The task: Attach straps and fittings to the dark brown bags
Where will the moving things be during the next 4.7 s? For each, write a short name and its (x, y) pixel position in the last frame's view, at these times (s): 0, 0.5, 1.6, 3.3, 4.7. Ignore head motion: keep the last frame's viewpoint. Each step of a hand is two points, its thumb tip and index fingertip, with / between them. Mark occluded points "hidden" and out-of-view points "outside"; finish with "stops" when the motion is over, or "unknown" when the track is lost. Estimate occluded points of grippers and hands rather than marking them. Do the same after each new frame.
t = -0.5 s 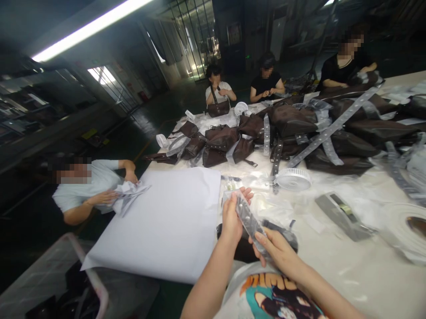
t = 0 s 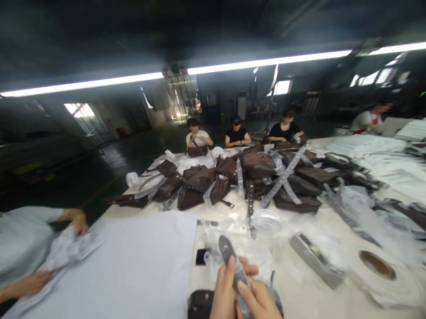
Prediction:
dark brown bag: (205, 306) (205, 306) (205, 306) (205, 306) outside
studded strap in clear plastic sleeve: (236, 271) (235, 267) (232, 266) (237, 259) (227, 308)
left hand: (229, 251)/(238, 255) (229, 255)/(240, 253) (225, 253)/(231, 254) (226, 248)/(238, 249) (204, 296)/(206, 299)
right hand: (241, 283)/(234, 292) (239, 281)/(233, 292) (239, 291)/(241, 306) (234, 272)/(235, 294) outside/(255, 286)

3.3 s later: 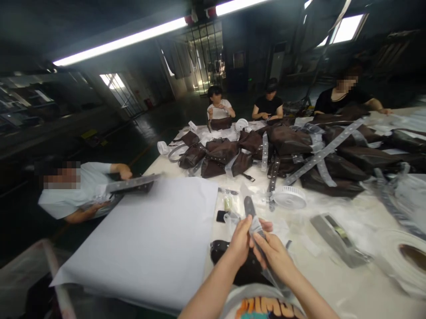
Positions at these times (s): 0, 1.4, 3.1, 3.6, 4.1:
dark brown bag: (245, 264) (241, 267) (238, 223) (263, 165) (283, 122)
studded strap in clear plastic sleeve: (255, 223) (239, 256) (267, 213) (289, 175) (307, 142)
left hand: (246, 213)/(257, 215) (221, 244)/(222, 246) unknown
right hand: (252, 233)/(250, 248) (275, 280)/(265, 246) (270, 230)/(276, 222) unknown

